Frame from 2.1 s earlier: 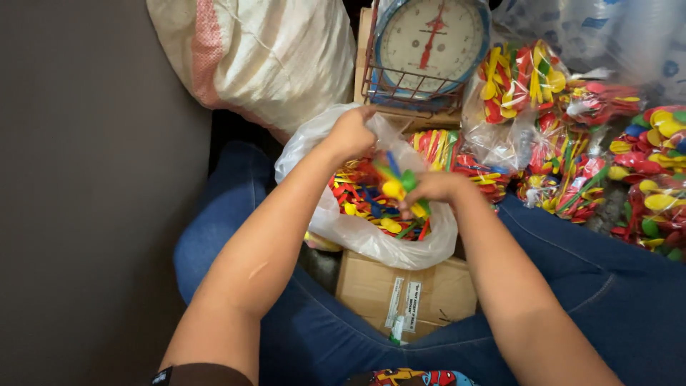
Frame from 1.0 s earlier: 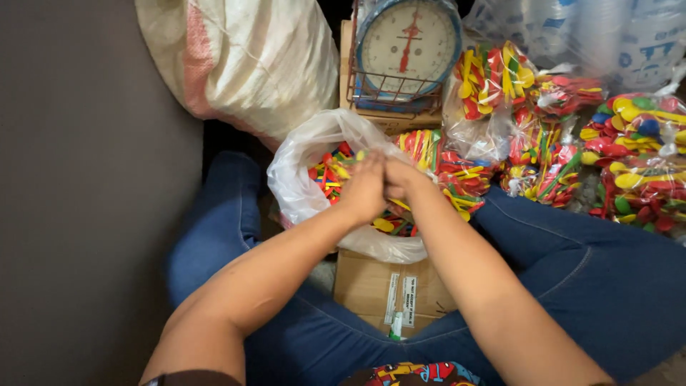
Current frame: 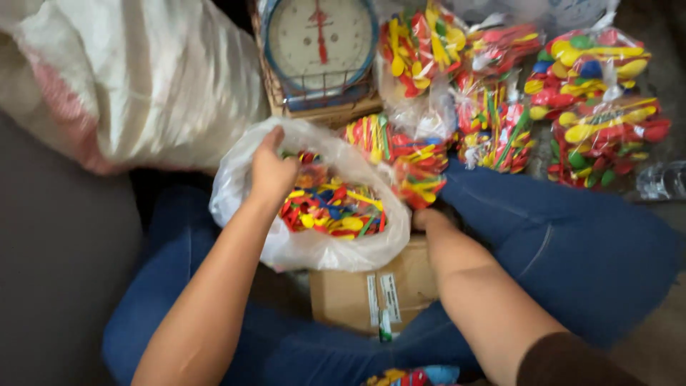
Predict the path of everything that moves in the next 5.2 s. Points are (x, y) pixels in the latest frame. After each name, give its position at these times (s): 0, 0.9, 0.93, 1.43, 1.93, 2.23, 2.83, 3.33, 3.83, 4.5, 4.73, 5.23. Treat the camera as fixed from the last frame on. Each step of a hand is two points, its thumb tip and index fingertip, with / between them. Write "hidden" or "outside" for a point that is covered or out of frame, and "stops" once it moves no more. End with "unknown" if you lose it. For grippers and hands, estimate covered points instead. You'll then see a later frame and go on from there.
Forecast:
clear bag of colorful plastic spoons: (308, 172) (309, 167) (307, 165) (332, 157) (344, 112) (323, 1) outside outside outside (269, 148) (263, 148) (271, 137)
clear bag of colorful plastic spoons: (418, 184) (396, 173) (385, 164) (374, 155) (358, 142) (344, 130) stops
left hand: (292, 160)/(280, 129) (293, 158)/(286, 123) (294, 159)/(285, 124) (302, 126)/(275, 42) (287, 105)/(301, 79) (198, 67)/(257, 58) (207, 76)/(235, 56) (169, 70)/(197, 40) (31, 30)/outside (239, 130)/(236, 115) (235, 129)/(235, 120) (272, 135)/(251, 111)
right hand: (404, 216)/(409, 218) (380, 177)/(393, 167) (378, 175)/(391, 163) (335, 103)/(333, 79) (384, 53)/(363, 80) outside outside outside outside (331, 189)/(335, 191) (294, 204)/(286, 183) (329, 182)/(320, 172)

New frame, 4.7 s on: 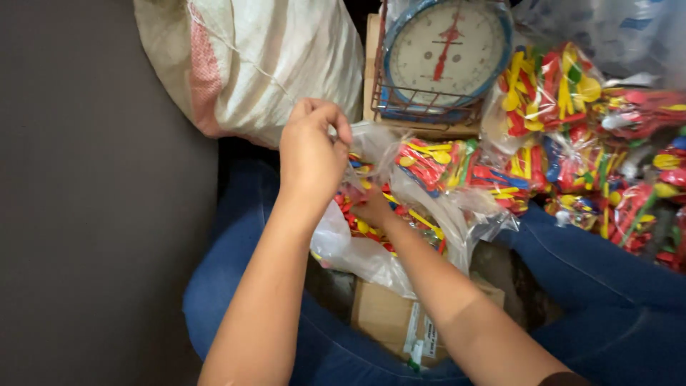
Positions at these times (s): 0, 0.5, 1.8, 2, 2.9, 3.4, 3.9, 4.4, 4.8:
clear bag of colorful plastic spoons: (359, 166) (360, 152) (447, 229) (463, 233) (473, 162) (522, 189) (493, 267) (473, 223) (511, 244)
left hand: (338, 141)/(342, 134) (362, 150)/(349, 122) (473, 195)/(480, 173) (465, 169)/(459, 108) (461, 160)/(448, 107) (467, 177)/(402, 72) (527, 289)/(544, 284) (421, 93)/(423, 96) (473, 206)/(497, 171)
right hand: (347, 210)/(345, 187) (386, 197)/(379, 185) (459, 218)/(453, 116) (535, 141)/(513, 129) (629, 116)/(554, 89) (599, 131)/(540, 120) (441, 271)/(420, 243) (478, 171)/(452, 176) (464, 195)/(454, 197)

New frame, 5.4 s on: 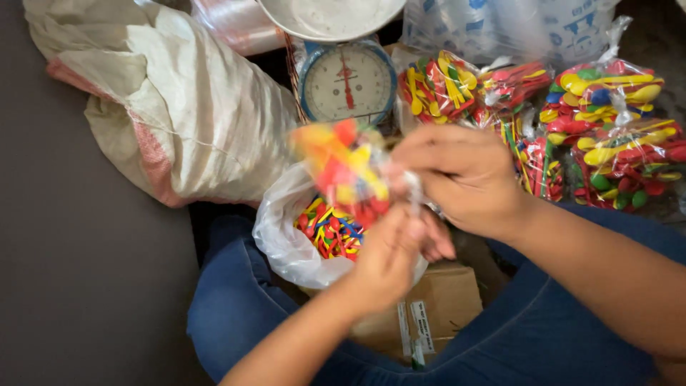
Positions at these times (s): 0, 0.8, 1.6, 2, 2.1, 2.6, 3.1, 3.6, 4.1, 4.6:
clear bag of colorful plastic spoons: (345, 172) (403, 185) (406, 175) (402, 179) (401, 181) (413, 205) (624, 31) (639, 53) (656, 35) (635, 47)
left hand: (410, 217)/(428, 231) (377, 170)/(378, 138) (391, 177)/(374, 147) (389, 177)/(379, 153) (387, 173)/(380, 157) (372, 170)/(365, 168) (363, 165)/(358, 169) (370, 165)/(361, 167) (338, 144)/(332, 147) (310, 147)/(306, 153)
right hand: (409, 175)/(396, 167) (401, 167)/(392, 154) (386, 169)/(381, 165) (397, 171)/(397, 175) (399, 164)/(393, 167) (376, 185)/(373, 187) outside (672, 20)/(666, 30) (630, 62)/(663, 41) (448, 204)/(456, 206)

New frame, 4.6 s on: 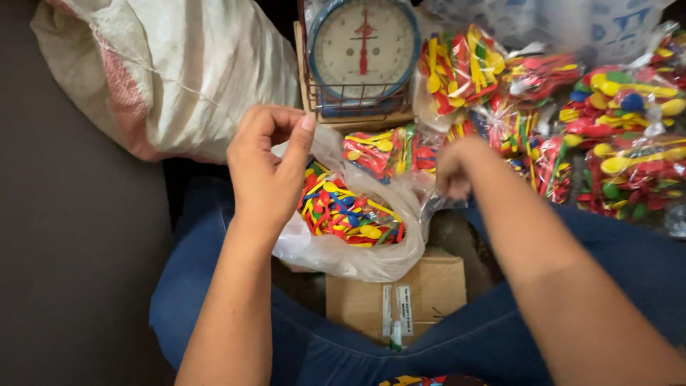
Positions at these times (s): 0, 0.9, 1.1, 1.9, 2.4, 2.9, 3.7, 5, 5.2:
small clear plastic bag: (434, 195) (371, 198) (365, 174) (398, 177) (441, 149) (388, 165) (263, 122) (269, 131) (269, 134)
left hand: (309, 123)/(303, 129) (334, 140)/(336, 132) (299, 119)/(309, 118) (333, 134)/(338, 144) (310, 129)/(301, 116) (345, 135)/(330, 136) (245, 149)/(231, 109) (248, 153)/(234, 131) (248, 156)/(236, 129)
right hand: (438, 191)/(446, 193) (415, 121)/(404, 115) (430, 83)/(422, 76) (416, 89)/(414, 89) (510, 36)/(512, 38) (332, 174)/(332, 129) (318, 189)/(308, 182) (328, 209)/(304, 195) (333, 212)/(303, 194)

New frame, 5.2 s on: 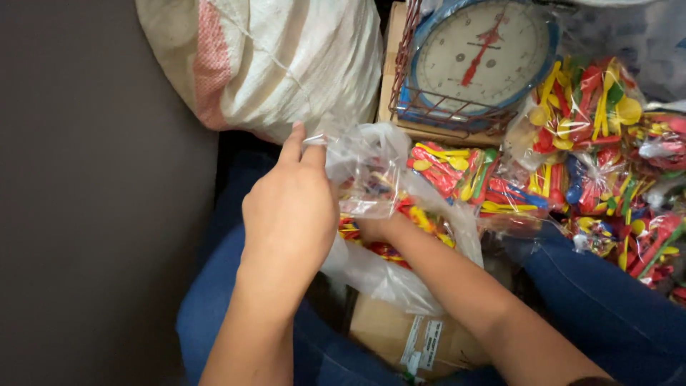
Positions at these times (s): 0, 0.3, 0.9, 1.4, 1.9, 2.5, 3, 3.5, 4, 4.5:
small clear plastic bag: (362, 174) (371, 187) (377, 166) (377, 175) (382, 180) (389, 189) (384, 185) (395, 184) (393, 193) (391, 193)
handful of colorful plastic spoons: hidden hidden (382, 225) (408, 219) (391, 240) (389, 249) (392, 241) (395, 244) (387, 248) (384, 253)
left hand: (322, 183)/(314, 146) (330, 181)/(326, 151) (339, 157)/(337, 138) (368, 211)/(365, 174) (378, 234)/(387, 192) (361, 233)/(408, 202) (372, 242)/(409, 203) (377, 248)/(388, 217) (386, 235)/(400, 203) (389, 228)/(400, 207)
right hand: (367, 233)/(340, 205) (369, 247)/(366, 216) (395, 257)/(394, 215) (407, 258)/(414, 219) (394, 270)/(397, 221) (393, 277)/(386, 229) (388, 265)/(397, 222) (388, 271)/(387, 237) (380, 268)/(391, 223) (382, 273)/(389, 216)

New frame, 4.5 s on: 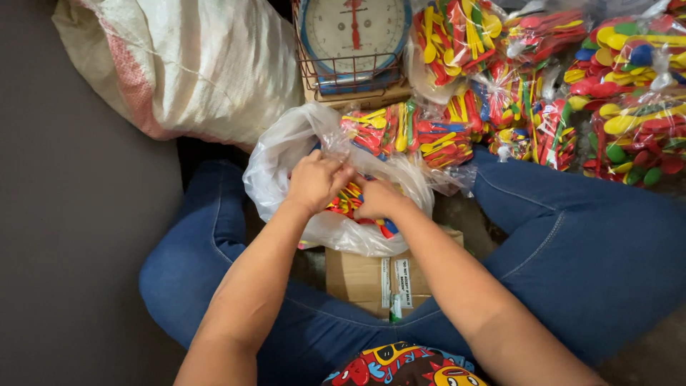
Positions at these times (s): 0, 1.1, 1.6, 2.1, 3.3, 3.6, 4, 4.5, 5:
small clear plastic bag: (334, 145) (335, 139) (331, 135) (335, 141) (338, 168) (333, 165) (327, 160) stops
handful of colorful plastic spoons: (349, 199) (361, 196) (365, 188) (365, 182) hidden hidden hidden hidden hidden
left hand: (343, 174)/(347, 154) (336, 189)/(351, 154) (330, 177)/(337, 151) (347, 202)/(364, 160) (329, 179)/(323, 145) (320, 181)/(310, 143) (317, 171)/(301, 141) (301, 155)/(302, 148) (309, 169)/(306, 145)
right hand: (356, 219)/(349, 170) (360, 212)/(356, 168) (363, 202)/(360, 186) (365, 192)/(357, 154) (357, 156)/(354, 160) (366, 207)/(370, 200) (359, 199)/(357, 186) (359, 196)/(355, 180) (377, 207)/(370, 189)

